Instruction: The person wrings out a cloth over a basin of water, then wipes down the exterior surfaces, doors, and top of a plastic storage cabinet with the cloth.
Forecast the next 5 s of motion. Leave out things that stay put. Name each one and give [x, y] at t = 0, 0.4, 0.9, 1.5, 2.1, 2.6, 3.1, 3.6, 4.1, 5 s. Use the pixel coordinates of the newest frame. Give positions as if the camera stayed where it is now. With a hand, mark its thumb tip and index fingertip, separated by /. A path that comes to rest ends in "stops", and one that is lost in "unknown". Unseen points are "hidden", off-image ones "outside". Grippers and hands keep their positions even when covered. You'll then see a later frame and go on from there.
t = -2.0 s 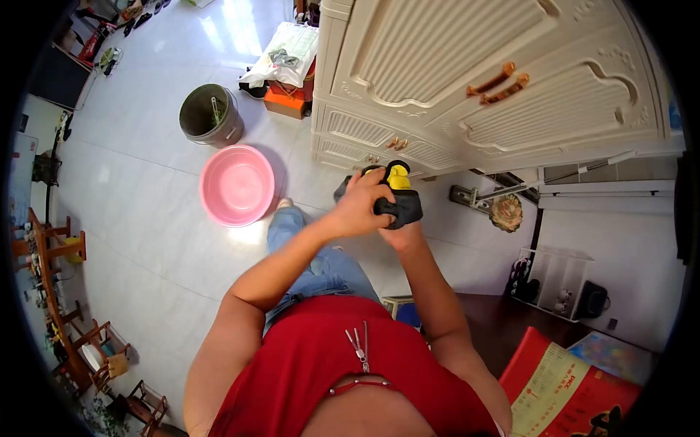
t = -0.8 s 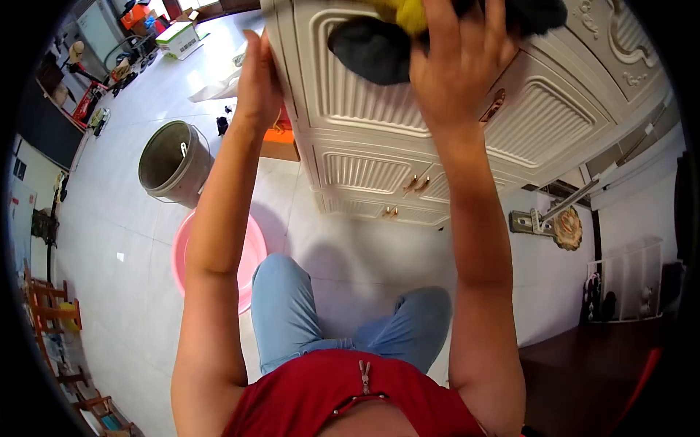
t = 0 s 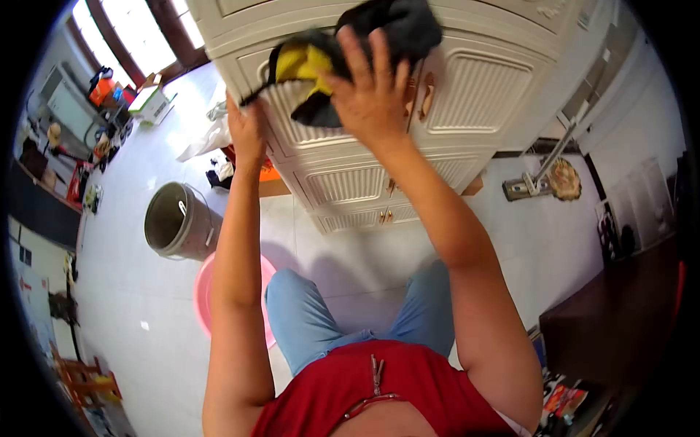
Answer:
gray and yellow cloth: [352, 60] [378, 201] [473, 81] [433, 157] [413, 167] [397, 170] [495, 54] [326, 58] [505, 21] [352, 151]
right hand: [328, 88]/[324, 72] [389, 200]/[382, 181] [487, 79]/[495, 59] [438, 159]/[429, 144] [392, 177]/[389, 165] [381, 181]/[383, 172] [466, 59]/[474, 36] [278, 93]/[274, 78] [500, 27]/[525, 5] [339, 171]/[332, 166]

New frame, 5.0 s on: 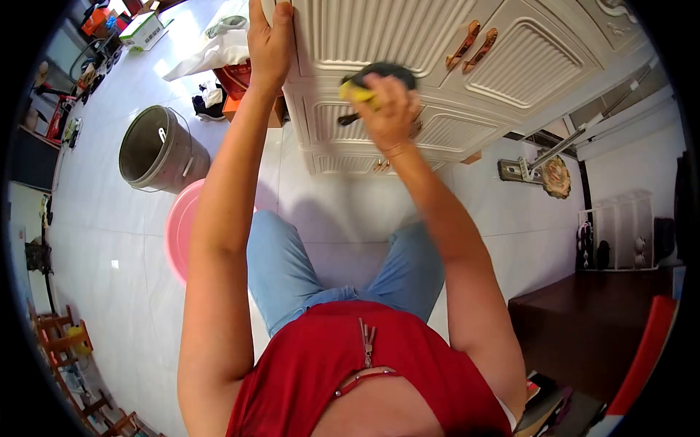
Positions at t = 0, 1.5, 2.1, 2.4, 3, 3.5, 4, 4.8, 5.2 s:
gray and yellow cloth: [377, 85] [466, 157] [471, 151] [497, 141] [461, 176] [288, 133] [235, 64] [268, 87] [285, 108]
left hand: [285, 2]/outside [277, 7]/outside [271, 9]/outside [274, 8]/outside [279, 11]/[248, 3] [258, 142]/[247, 115] [256, 65]/[240, 45] [260, 83]/[269, 71] [285, 101]/[291, 96]
right hand: [358, 105]/[352, 98] [464, 170]/[459, 164] [463, 150]/[488, 147] [505, 135]/[512, 134] [480, 150]/[469, 151] [299, 130]/[286, 88] [347, 20]/outside [348, 22]/outside [340, 24]/outside

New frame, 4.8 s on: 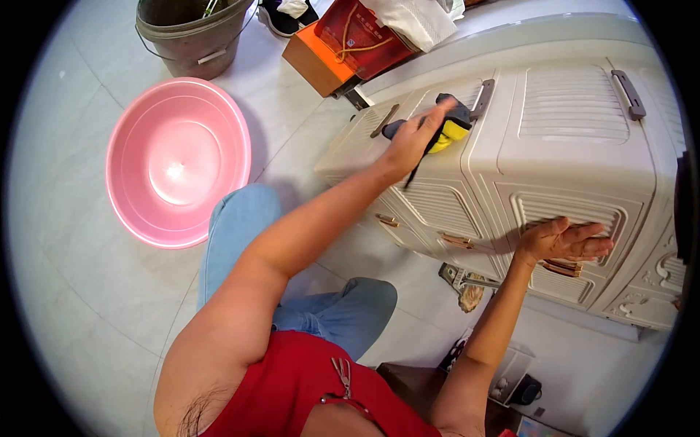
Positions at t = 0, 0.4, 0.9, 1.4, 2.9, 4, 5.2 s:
gray and yellow cloth: [440, 125] [395, 127] [418, 103] [376, 130] [400, 143] [517, 115] [626, 57]
left hand: [447, 120]/[450, 106] [410, 129]/[406, 119] [425, 101]/[418, 97] [375, 146]/[374, 138] [407, 161]/[389, 125] [508, 137]/[510, 106] [630, 66]/[627, 53]

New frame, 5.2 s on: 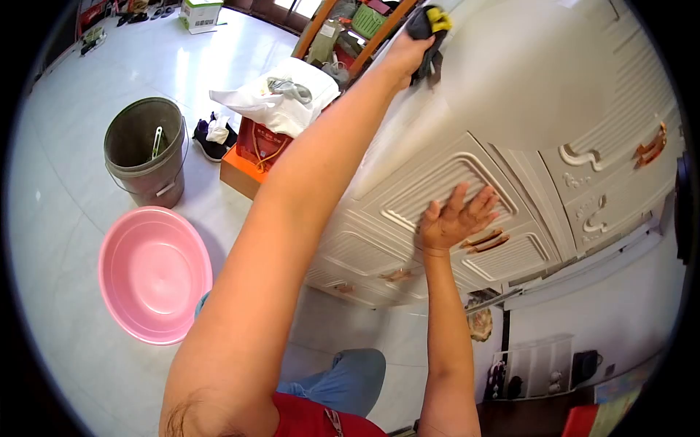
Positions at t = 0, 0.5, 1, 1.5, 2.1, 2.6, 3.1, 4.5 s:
gray and yellow cloth: [430, 35] [495, 116] [495, 220] [512, 236] [550, 263] [520, 279] [421, 299] [443, 283]
left hand: [435, 38]/[432, 31] [486, 140]/[494, 95] [458, 228]/[507, 216] [461, 249]/[503, 205] [485, 159]/[477, 102] stops
right hand: [433, 200]/[463, 179] [435, 200]/[462, 179] [479, 270]/[500, 258] [504, 244]/[523, 234] [550, 262]/[563, 259] [514, 274]/[526, 278] [427, 298]/[423, 296] [454, 278]/[448, 267]

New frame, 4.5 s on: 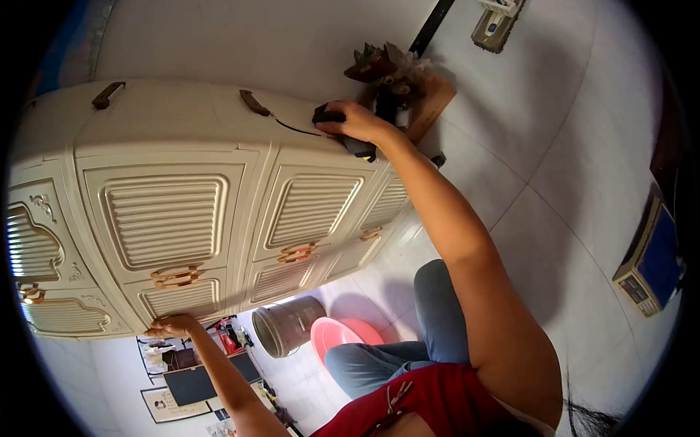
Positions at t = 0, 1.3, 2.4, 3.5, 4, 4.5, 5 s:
gray and yellow cloth: [345, 129] [301, 116] [296, 117] [302, 120] [319, 122] [361, 138] [411, 160]
right hand: [316, 131]/[324, 111] [277, 126]/[274, 105] [268, 120]/[279, 95] [291, 114]/[287, 113] [313, 114]/[310, 114] [356, 136]/[359, 134] [410, 149]/[413, 148]

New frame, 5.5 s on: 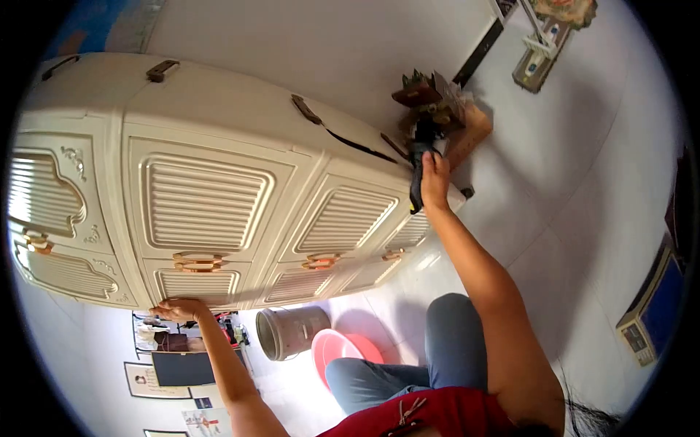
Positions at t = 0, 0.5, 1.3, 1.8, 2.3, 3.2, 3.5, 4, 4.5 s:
gray and yellow cloth: [420, 169] [360, 106] [389, 152] [203, 84] [180, 119] [307, 248] [190, 285] [194, 248] [198, 286]
cream ribbed cabinet door: [206, 202] [206, 202] [206, 202] [206, 202] [206, 202] [206, 202] [206, 202] [201, 201] [186, 225]
right hand: [422, 153]/[421, 151] [357, 78]/[354, 92] [375, 135]/[384, 130] [176, 74]/[191, 71] [167, 132]/[175, 101] [316, 262]/[305, 264] [214, 291]/[188, 300] [211, 259]/[190, 253] [223, 290]/[195, 295]

